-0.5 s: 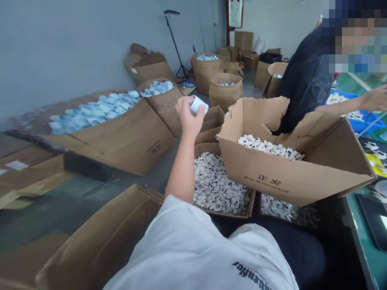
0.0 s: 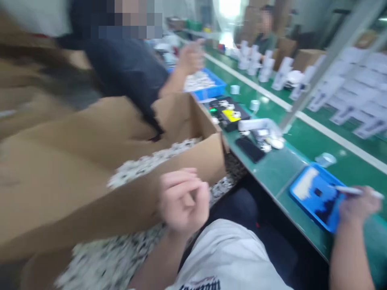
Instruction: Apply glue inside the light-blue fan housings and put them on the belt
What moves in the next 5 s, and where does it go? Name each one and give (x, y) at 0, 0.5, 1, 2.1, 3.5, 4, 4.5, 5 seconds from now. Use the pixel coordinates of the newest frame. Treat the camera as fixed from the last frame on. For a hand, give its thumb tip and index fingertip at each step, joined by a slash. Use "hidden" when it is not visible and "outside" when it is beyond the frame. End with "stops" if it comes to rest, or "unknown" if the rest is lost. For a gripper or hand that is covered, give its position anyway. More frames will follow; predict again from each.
white pen-shaped applicator tool: hidden (366, 198) (384, 205) (355, 189) (341, 189) (331, 187) (338, 190) (346, 197)
light-blue fan housing: hidden hidden (368, 171) outside (349, 157) (378, 171) stops
light-blue fan housing: hidden (343, 135) (343, 135) (343, 135) (343, 135) (332, 138) (324, 140) (363, 142)
left hand: (202, 163)/(200, 159) (331, 174)/(336, 172) (355, 167)/(350, 169) (365, 166)/(356, 165) (330, 171)/(332, 164) (310, 156)/(310, 149) (306, 156)/(311, 152) (333, 153)/(339, 147)

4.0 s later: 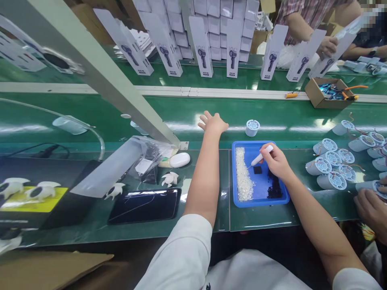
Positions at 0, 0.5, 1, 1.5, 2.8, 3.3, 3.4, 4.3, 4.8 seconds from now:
white pen-shaped applicator tool: (262, 155) (268, 154) (277, 153) (277, 152) (269, 153) (282, 144) (286, 141) (269, 152) (262, 159)
light-blue fan housing: (211, 119) (210, 122) (241, 112) (247, 109) (237, 94) hidden hidden hidden hidden
left hand: (227, 129)/(222, 121) (225, 131)/(226, 123) (239, 114)/(239, 104) (242, 117)/(244, 108) (250, 95)/(237, 93) (256, 98)/(252, 103) (261, 102)/(257, 107) (259, 98)/(255, 102) (259, 100)/(255, 104)
right hand: (259, 149)/(260, 153) (260, 149)/(265, 155) (270, 147)/(276, 156) (271, 145)/(275, 153) (264, 148)/(267, 154) (286, 142)/(282, 141) (294, 140)/(288, 139) (266, 147)/(267, 153) (255, 160)/(260, 163)

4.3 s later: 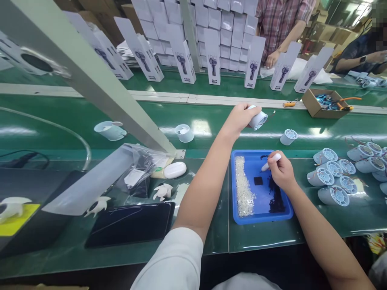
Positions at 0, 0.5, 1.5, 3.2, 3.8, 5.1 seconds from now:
white pen-shaped applicator tool: (272, 162) (264, 170) (293, 149) hidden (286, 146) (272, 161)
light-blue fan housing: (258, 118) (258, 119) (273, 125) (284, 133) (280, 119) (257, 140)
light-blue fan housing: (184, 133) (184, 133) (184, 133) (184, 133) (184, 133) (237, 132)
left hand: (260, 108)/(256, 111) (260, 109)/(257, 113) (275, 116)/(269, 120) (288, 113)/(274, 129) (295, 115)/(283, 115) (242, 136)/(240, 131)
right hand: (268, 158)/(269, 163) (257, 171)/(261, 174) (292, 150)/(294, 147) unknown

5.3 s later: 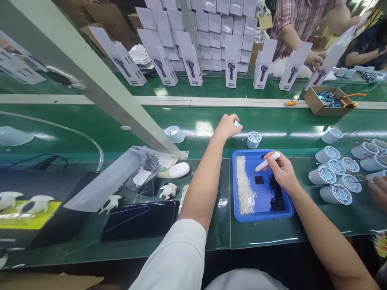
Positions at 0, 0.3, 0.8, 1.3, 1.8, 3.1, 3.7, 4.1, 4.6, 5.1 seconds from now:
white pen-shaped applicator tool: (267, 162) (263, 165) (263, 165) (267, 164) (279, 164) (275, 167) (278, 165) (272, 168) (271, 168) (288, 149)
light-blue fan housing: (237, 125) (240, 119) (238, 117) (237, 116) (240, 114) (243, 113) (243, 109) (241, 110) (251, 114) (271, 122)
left hand: (240, 128)/(239, 123) (242, 120)/(243, 114) (242, 118)/(244, 112) (241, 118)/(243, 112) (244, 115)/(245, 110) (249, 108)/(240, 99) (247, 103)/(240, 101) (249, 96)/(239, 101) (258, 105)/(256, 111) (268, 117)/(266, 121)
right hand: (267, 156)/(264, 160) (262, 161)/(260, 164) (261, 161)/(262, 165) (261, 162)/(263, 165) (274, 159)/(277, 166) (270, 160)/(274, 168) (271, 159)/(276, 168) (266, 163)/(272, 171) (266, 163)/(268, 170) (288, 151)/(289, 147)

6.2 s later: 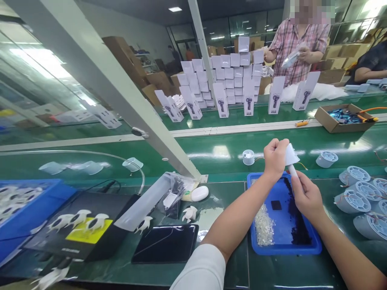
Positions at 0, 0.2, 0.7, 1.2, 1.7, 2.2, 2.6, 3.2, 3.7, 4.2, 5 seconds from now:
white pen-shaped applicator tool: (294, 174) (294, 173) (300, 167) (289, 170) (283, 183) (276, 187) (281, 187) (293, 186) (288, 195) (301, 173) (300, 171)
light-blue fan housing: (290, 155) (290, 155) (291, 150) (241, 141) (247, 159) stops
light-blue fan housing: (249, 157) (249, 157) (249, 157) (249, 157) (261, 157) (252, 147) (245, 147) (247, 148) (246, 141) (259, 144) (279, 149)
left hand: (287, 140)/(277, 153) (287, 142)/(278, 152) (312, 144)/(291, 147) (252, 145)/(241, 135) (264, 160)/(265, 158) (260, 133)/(255, 135) (253, 130)/(248, 133) (251, 131)/(246, 131) (260, 132)/(256, 134) (275, 135)/(266, 139) (283, 141)/(278, 144)
right hand: (290, 177)/(284, 174) (293, 177)/(284, 174) (299, 170)/(291, 173) (287, 175)/(283, 172) (277, 180)/(282, 181) (272, 185)/(273, 186) (275, 186)/(279, 191) (285, 180)/(296, 190) (277, 188)/(285, 196) (300, 174)/(300, 169) (301, 172)/(297, 167)

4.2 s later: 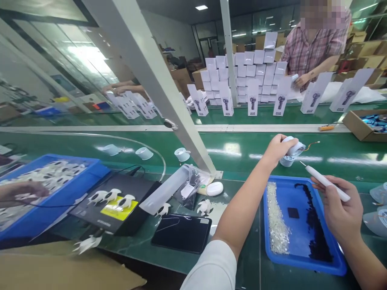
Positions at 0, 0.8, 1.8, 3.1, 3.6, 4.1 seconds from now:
white pen-shaped applicator tool: (327, 183) (326, 181) (321, 185) (333, 182) (328, 174) (325, 174)
light-blue fan housing: (294, 147) (314, 155) (329, 161) (339, 155) (304, 142) (287, 168)
left hand: (298, 139)/(288, 142) (307, 146)/(301, 149) (328, 139)/(309, 159) (346, 155)/(327, 153) (288, 146)/(273, 138) (274, 165)/(274, 154)
right hand: (326, 184)/(325, 179) (328, 183)/(322, 176) (318, 191)/(307, 185) (327, 184)/(315, 174) (326, 180)/(312, 175) (323, 178)/(313, 179)

